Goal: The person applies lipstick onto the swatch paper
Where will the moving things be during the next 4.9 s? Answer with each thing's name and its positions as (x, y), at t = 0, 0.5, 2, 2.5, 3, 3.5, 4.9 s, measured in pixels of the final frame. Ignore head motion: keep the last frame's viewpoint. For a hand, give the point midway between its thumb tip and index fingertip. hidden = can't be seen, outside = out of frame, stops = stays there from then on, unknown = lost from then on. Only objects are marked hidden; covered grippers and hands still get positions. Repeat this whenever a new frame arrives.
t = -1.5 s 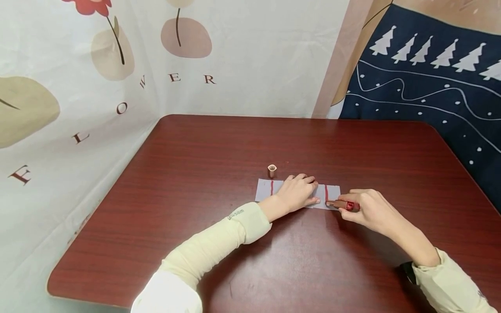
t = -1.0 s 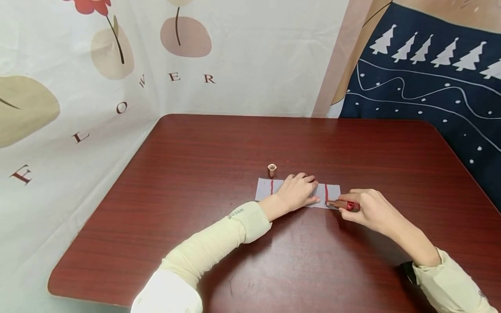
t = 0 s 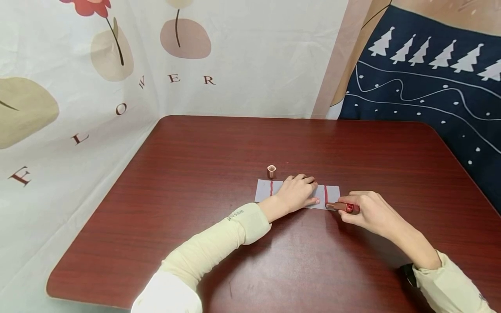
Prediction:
rose-gold lipstick tube: (344, 207) (344, 208) (344, 209) (344, 210) (350, 208) (347, 189) (354, 194)
white swatch paper square: (327, 197) (327, 197) (327, 197) (327, 197) (327, 197) (321, 190) (327, 209)
left hand: (312, 194) (312, 194) (312, 195) (312, 194) (312, 194) (304, 182) (311, 184)
right hand: (333, 209) (333, 210) (334, 212) (335, 212) (339, 210) (344, 192) (354, 196)

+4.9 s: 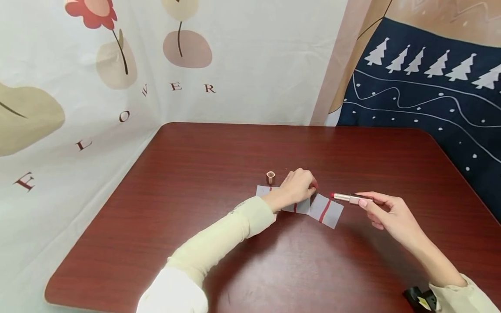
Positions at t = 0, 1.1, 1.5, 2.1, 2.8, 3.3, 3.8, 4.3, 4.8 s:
rose-gold lipstick tube: (351, 199) (317, 184) (317, 186) (314, 186) (313, 186) (309, 189) (308, 188) (306, 189) (317, 178)
left hand: (309, 190) (314, 176) (311, 175) (310, 177) (305, 177) (302, 179) (301, 179) (301, 178) (259, 169)
right hand: (351, 201) (317, 191) (317, 190) (314, 195) (310, 192) (311, 193) (309, 190) (305, 193) (316, 181)

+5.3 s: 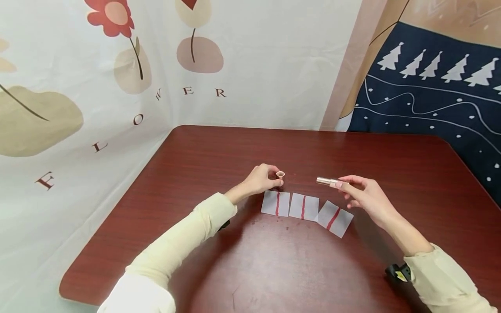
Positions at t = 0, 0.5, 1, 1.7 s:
rose-gold lipstick tube: (331, 183) (323, 176) (320, 177) (304, 173)
rose-gold lipstick cap: (280, 177) (298, 181) (303, 177) (303, 181)
left hand: (277, 181) (293, 189) (302, 181) (297, 171)
right hand: (330, 182) (318, 177) (311, 180) (327, 214)

